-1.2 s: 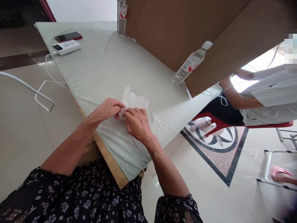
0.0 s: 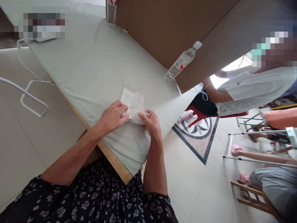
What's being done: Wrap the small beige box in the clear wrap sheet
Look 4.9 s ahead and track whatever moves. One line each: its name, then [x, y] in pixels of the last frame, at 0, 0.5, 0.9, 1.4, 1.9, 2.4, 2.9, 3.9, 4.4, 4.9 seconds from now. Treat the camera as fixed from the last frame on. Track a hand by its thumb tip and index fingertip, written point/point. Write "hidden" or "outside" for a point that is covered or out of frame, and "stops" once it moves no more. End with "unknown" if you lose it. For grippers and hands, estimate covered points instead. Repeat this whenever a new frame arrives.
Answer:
translucent white wrap sheet: [133, 105] [132, 103] [132, 104] [129, 101] [128, 101] [128, 101] [129, 103] [128, 108] [129, 104] [130, 109]
left hand: [125, 115]/[127, 110] [126, 115]/[127, 111] [126, 115]/[126, 111] [126, 115]/[127, 110] [127, 116]/[126, 103] [128, 115]/[127, 103] [127, 116]/[127, 101] [127, 116]/[130, 106] [128, 117]/[129, 110] [126, 116]/[124, 107]
right hand: [137, 112]/[141, 110] [136, 115]/[138, 118] [136, 111]/[137, 115] [131, 111]/[126, 115] [130, 117]/[124, 115] [135, 117]/[128, 108] [137, 110]/[134, 103] [131, 102]/[123, 98] [128, 98]/[132, 98] [131, 107]/[130, 108]

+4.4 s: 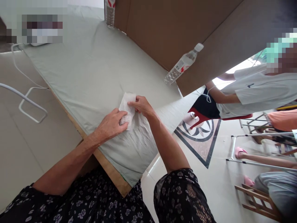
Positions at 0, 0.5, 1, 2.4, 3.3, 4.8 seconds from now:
translucent white wrap sheet: [127, 108] [128, 115] [123, 124] [123, 113] stops
left hand: [126, 122]/[127, 115] [124, 122]/[122, 112] [120, 124]/[123, 114] [124, 113]/[122, 99] [123, 114]/[123, 98] [122, 111]/[123, 100]
right hand: [126, 102]/[130, 102] [129, 113]/[128, 113] [126, 126]/[122, 121] [123, 116]/[126, 107] [125, 112]/[129, 103] [129, 117]/[135, 103]

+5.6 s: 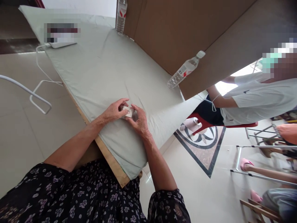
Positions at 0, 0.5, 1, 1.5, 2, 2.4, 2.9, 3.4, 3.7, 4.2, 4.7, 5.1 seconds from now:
translucent white wrap sheet: [129, 111] [129, 112] [126, 111] [128, 112] [127, 112] [126, 112] [130, 111] [131, 106] [130, 105] [127, 107] [131, 104] [134, 103]
left hand: [128, 111]/[129, 100] [126, 112]/[128, 99] [125, 112]/[128, 99] [122, 109]/[125, 98] [124, 111]/[127, 101] [125, 111]/[127, 100] [129, 114]/[129, 99] [128, 111]/[128, 97] [128, 108]/[128, 100] [121, 103]/[125, 94] [120, 101]/[124, 91] [127, 110]/[123, 106]
right hand: [125, 117]/[129, 105] [126, 118]/[131, 105] [127, 117]/[126, 112] [135, 113]/[132, 113] [131, 112]/[127, 115] [130, 109]/[128, 113] [134, 99]/[132, 102] [138, 83]/[136, 87] [142, 94]/[142, 95] [129, 101]/[135, 107] [140, 100]/[140, 105] [144, 101]/[142, 105]

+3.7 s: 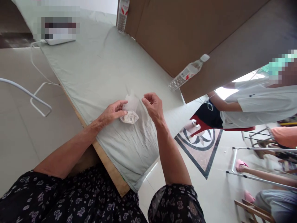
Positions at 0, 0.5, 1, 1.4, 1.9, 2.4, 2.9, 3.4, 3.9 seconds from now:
translucent white wrap sheet: [130, 108] [128, 112] [132, 108] [136, 107] [135, 106] [142, 104] [135, 105] [135, 113] [132, 112]
small beige box: [130, 118] [127, 122] [127, 122] [130, 118] [134, 113] [134, 113] [134, 113] [134, 113] [158, 111]
left hand: [128, 112]/[128, 103] [121, 107]/[126, 97] [120, 105]/[124, 94] [127, 114]/[123, 110] [110, 104]/[110, 98] [139, 105]/[134, 108] [124, 104]/[120, 111] [120, 120]/[121, 116] [120, 123]/[119, 104]
right hand: [143, 98]/[143, 98] [129, 105]/[135, 111] [141, 104]/[141, 109] [145, 105]/[143, 108] [153, 104]/[154, 102] [146, 105]/[140, 106] [149, 108]/[140, 114] [138, 122]/[135, 123] [150, 113]/[156, 106]

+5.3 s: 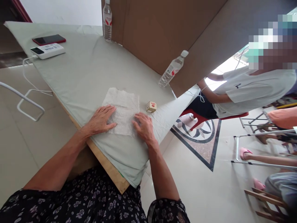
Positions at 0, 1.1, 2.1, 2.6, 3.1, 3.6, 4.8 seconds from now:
translucent white wrap sheet: [121, 111] [121, 111] [121, 107] [122, 102] [124, 104] [124, 105] [123, 103]
small beige box: [151, 107] [120, 112] [121, 112] [121, 112] [121, 112] [121, 112] hidden
left hand: [115, 123]/[117, 109] [115, 124]/[116, 106] [111, 117]/[114, 108] [119, 111]/[116, 112] [120, 110]/[117, 111] [121, 111]/[118, 112] [111, 111]/[106, 111]
right hand: [134, 119]/[134, 116] [124, 118]/[119, 105] [122, 132]/[119, 131] [126, 109]/[125, 112] [126, 110]/[126, 113] [130, 110]/[128, 110] [117, 116]/[117, 115]

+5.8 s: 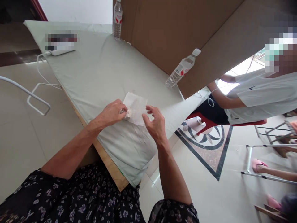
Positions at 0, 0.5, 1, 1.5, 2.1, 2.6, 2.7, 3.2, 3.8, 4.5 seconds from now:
translucent white wrap sheet: [135, 108] [134, 106] [133, 105] [130, 102] [131, 101] [129, 103] [131, 105] [133, 105] [134, 104] [125, 116]
left hand: [125, 113]/[126, 114] [126, 113]/[128, 113] [126, 114]/[129, 113] [127, 114]/[131, 108] [128, 111]/[128, 107] [127, 114]/[130, 106] [127, 114]/[131, 107] [127, 115]/[133, 109] [127, 114]/[131, 109] [124, 115]/[126, 111]
right hand: [142, 115]/[143, 108] [136, 112]/[146, 107] [133, 110]/[141, 101] [128, 112]/[131, 100] [129, 117]/[123, 99] [133, 109]/[132, 97] [137, 107]/[137, 99] [132, 100]/[135, 101] [132, 101]/[133, 101] [128, 119]/[126, 112]

